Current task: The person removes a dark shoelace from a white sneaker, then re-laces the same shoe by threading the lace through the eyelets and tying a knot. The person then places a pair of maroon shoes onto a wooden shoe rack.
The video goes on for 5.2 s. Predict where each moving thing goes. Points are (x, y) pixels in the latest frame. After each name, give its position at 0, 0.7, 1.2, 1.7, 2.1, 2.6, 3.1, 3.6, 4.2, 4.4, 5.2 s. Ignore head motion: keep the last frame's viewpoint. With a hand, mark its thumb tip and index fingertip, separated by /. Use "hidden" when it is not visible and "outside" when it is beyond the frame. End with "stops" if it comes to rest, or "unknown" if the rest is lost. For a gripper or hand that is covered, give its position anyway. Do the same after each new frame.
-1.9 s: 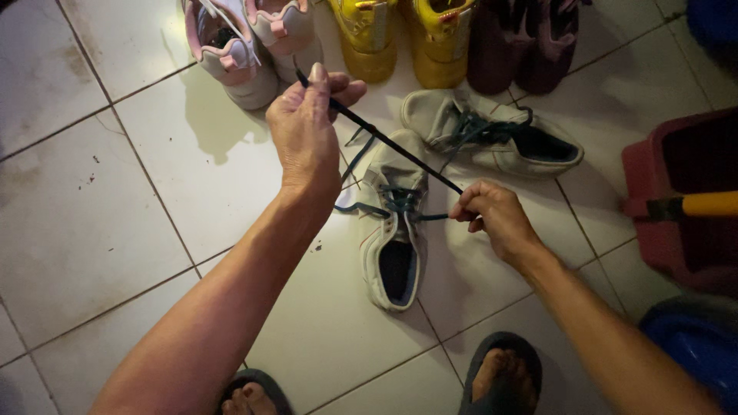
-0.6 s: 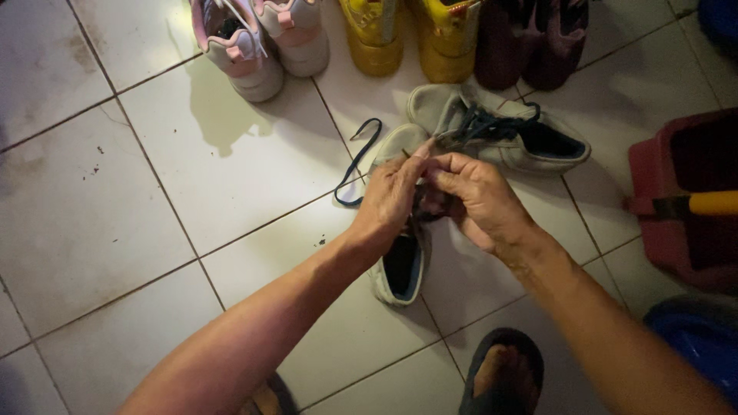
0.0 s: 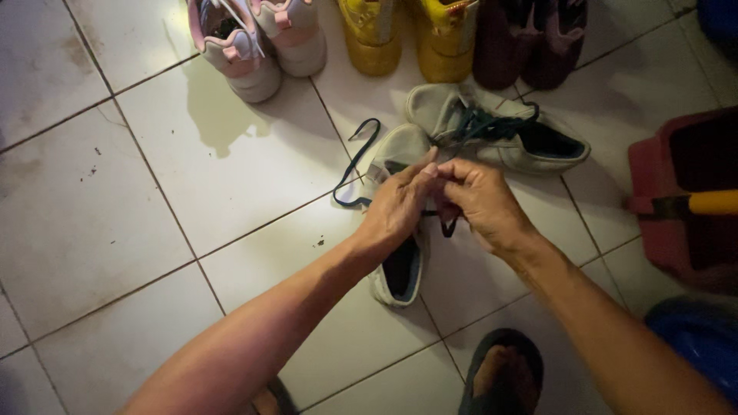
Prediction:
dark shoelace: (404, 196) (402, 195) (406, 197) (406, 199) (406, 200) (406, 199) (398, 199) (392, 202) (396, 197) (393, 196) (382, 193)
left hand: (433, 164)/(436, 149) (387, 233)/(380, 216) (385, 231)/(385, 226) (393, 233)/(395, 224) (397, 216)/(393, 217) (399, 217)/(387, 215) (407, 215)/(384, 188) (401, 212)/(399, 215) (391, 150)/(387, 166) (357, 151)/(363, 163) (374, 189)/(365, 216)
right hand: (440, 185)/(425, 181) (413, 218)/(414, 226) (410, 220)/(408, 228) (406, 219)/(405, 222) (408, 222)/(403, 226) (409, 220)/(407, 212) (392, 218)/(395, 212) (382, 144)/(384, 157) (415, 201)/(397, 189) (416, 197)/(397, 186) (376, 185)/(377, 183)

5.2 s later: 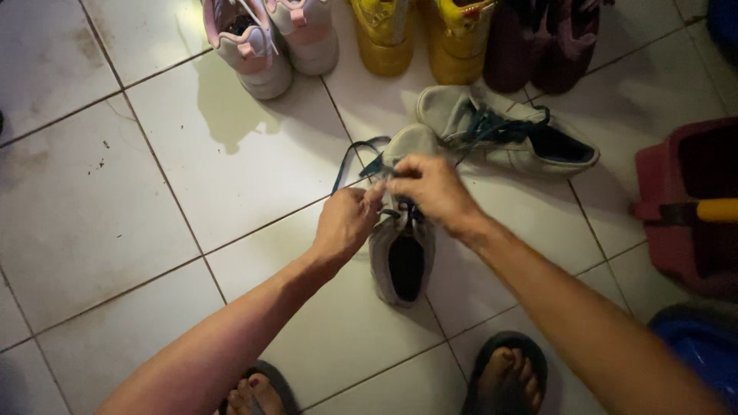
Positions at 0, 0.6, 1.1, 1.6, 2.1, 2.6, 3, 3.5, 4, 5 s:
dark shoelace: (392, 191) (409, 188) (404, 186) (408, 188) (407, 188) (400, 187) (397, 180) (402, 188) (398, 193) (396, 194)
left hand: (384, 188)/(374, 214) (350, 81)/(363, 81) (342, 76)/(343, 81) (399, 126)/(412, 136) (367, 84)/(373, 84) (364, 49)/(368, 56) (349, 55)/(352, 58) (409, 206)/(408, 204) (412, 218)/(412, 226) (409, 226)/(405, 221)
right hand: (387, 183)/(387, 181) (451, 162)/(448, 175) (456, 160)/(450, 171) (416, 169)/(411, 176) (418, 181)/(419, 191) (407, 186)/(412, 192) (436, 208)/(438, 204) (427, 240)/(430, 218) (436, 233)/(432, 219) (434, 233)/(426, 223)

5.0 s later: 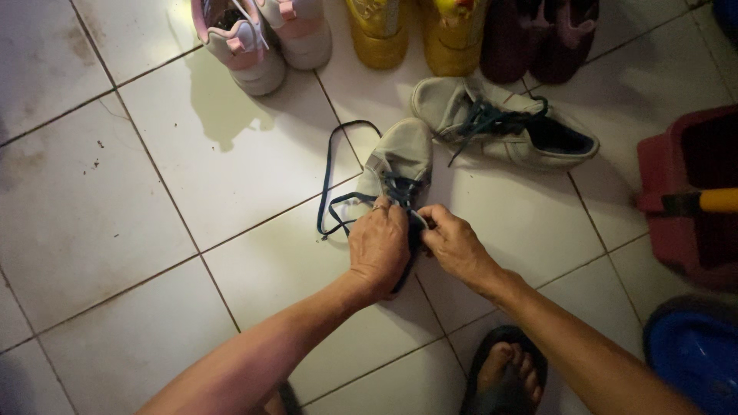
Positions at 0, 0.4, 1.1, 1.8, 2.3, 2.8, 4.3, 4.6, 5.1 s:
dark shoelace: (386, 193) (387, 193) (392, 195) (400, 202) (398, 200) (398, 197) stops
left hand: (399, 225)/(395, 219) (404, 227)/(396, 221) (398, 222)/(395, 220) (376, 229)/(374, 200) (383, 245)/(361, 214) (386, 244)/(363, 221) (413, 155)/(425, 168) (406, 172)/(408, 183) (381, 219)/(379, 220)
right hand: (425, 231)/(418, 221) (424, 229)/(416, 217) (418, 212)/(418, 219) (450, 218)/(446, 205) (438, 219)/(437, 216) (488, 181)/(489, 176) (409, 182)/(396, 171) (426, 185)/(420, 191) (421, 210)/(420, 215)

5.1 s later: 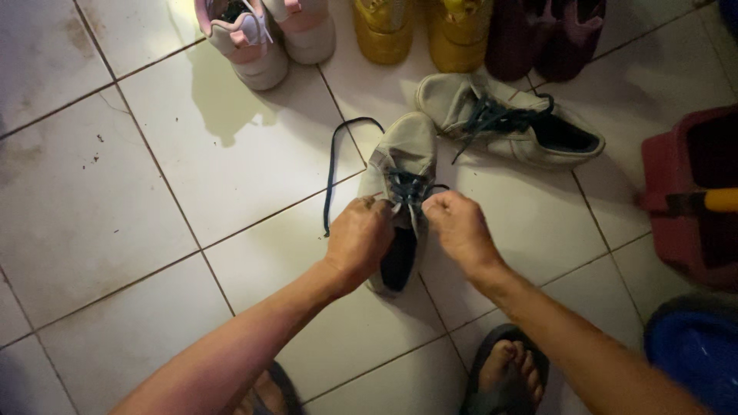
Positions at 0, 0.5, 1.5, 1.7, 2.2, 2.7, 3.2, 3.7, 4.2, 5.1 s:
off-white canvas sneaker: (399, 204) (405, 206) (404, 207) (403, 210) (394, 211) (395, 209) (384, 202) stops
dark shoelace: (406, 188) (411, 191) (409, 188) (406, 190) (395, 183) (395, 179) (368, 197) (369, 189) (367, 183) (385, 188)
left hand: (385, 215)/(383, 215) (388, 221)/(390, 213) (389, 211)/(390, 206) (389, 212)/(385, 213) (390, 153)/(381, 142) (387, 189)/(398, 179) (321, 181)/(317, 165) (353, 176)/(356, 190) (356, 113)/(367, 118) (366, 136)/(371, 140)
right hand: (426, 206)/(425, 211) (412, 215)/(416, 215) (403, 214)/(406, 213) (404, 221)/(406, 214) (391, 210)/(393, 205) (386, 139)/(384, 151) (384, 178)/(372, 166) (369, 189)/(366, 180) (374, 173)/(368, 154) (395, 235)/(405, 214)

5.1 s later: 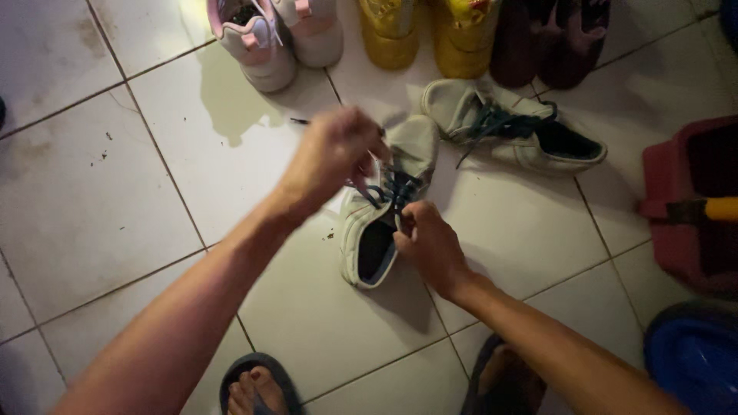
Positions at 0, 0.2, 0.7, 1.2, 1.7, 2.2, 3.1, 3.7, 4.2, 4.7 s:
left hand: (371, 134)/(376, 138) (373, 203)/(395, 186) (388, 227)/(394, 212) (375, 236)/(393, 226) (393, 216)/(394, 230) (383, 219)/(384, 225) (401, 229)/(395, 232) (337, 166)/(339, 166) (359, 187)/(341, 185) (346, 188)/(341, 181)
right hand: (397, 234)/(408, 214) (400, 237)/(409, 215) (401, 237)/(408, 215) (409, 227)/(405, 217) (404, 230)/(407, 215) (404, 229)/(408, 215) (411, 220)/(407, 218) (548, 217)/(544, 215) (424, 232)/(417, 213) (459, 223)/(466, 232)

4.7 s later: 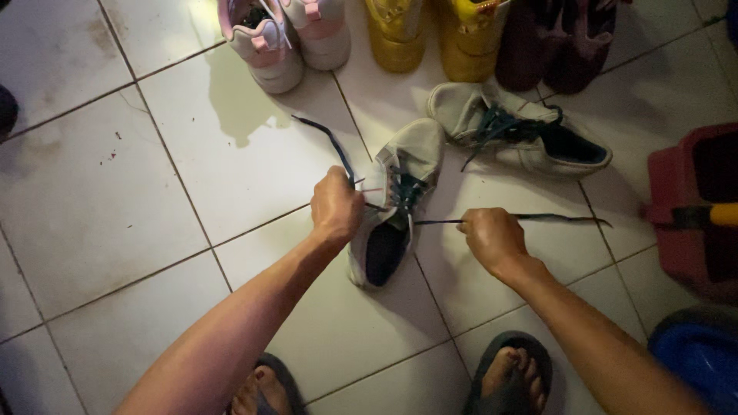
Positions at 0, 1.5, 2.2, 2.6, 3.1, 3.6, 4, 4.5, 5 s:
left hand: (349, 191)/(344, 184) (423, 179)/(422, 179) (352, 210)/(357, 206) (386, 225)/(373, 222) (360, 205)/(350, 207) (408, 205)/(410, 204) (411, 201)/(413, 200) (415, 209)/(392, 210) (407, 198)/(396, 210)
right hand: (461, 227)/(468, 236) (417, 198)/(413, 196) (460, 237)/(465, 221) (416, 231)/(416, 231) (420, 225)/(421, 238) (418, 204)/(411, 197) (409, 216)/(412, 193) (410, 212)/(418, 197) (394, 224)/(416, 208)

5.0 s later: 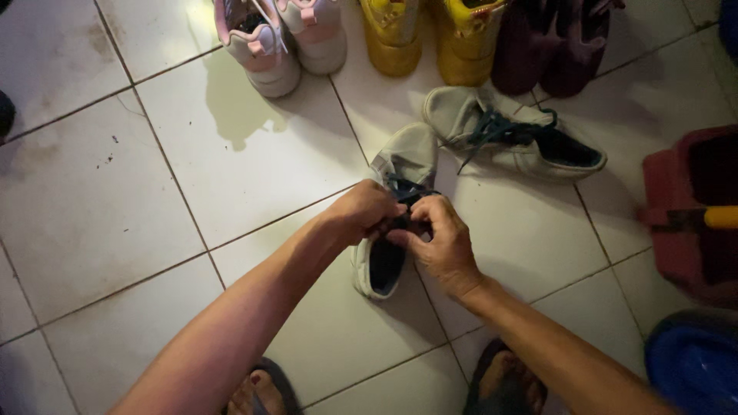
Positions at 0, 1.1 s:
off-white canvas sneaker: (393, 211) (419, 226)
dark shoelace: (406, 199) (418, 209)
left hand: (406, 204)/(395, 215) (391, 134)/(388, 134)
right hand: (393, 231)/(415, 215) (455, 245)/(458, 221)

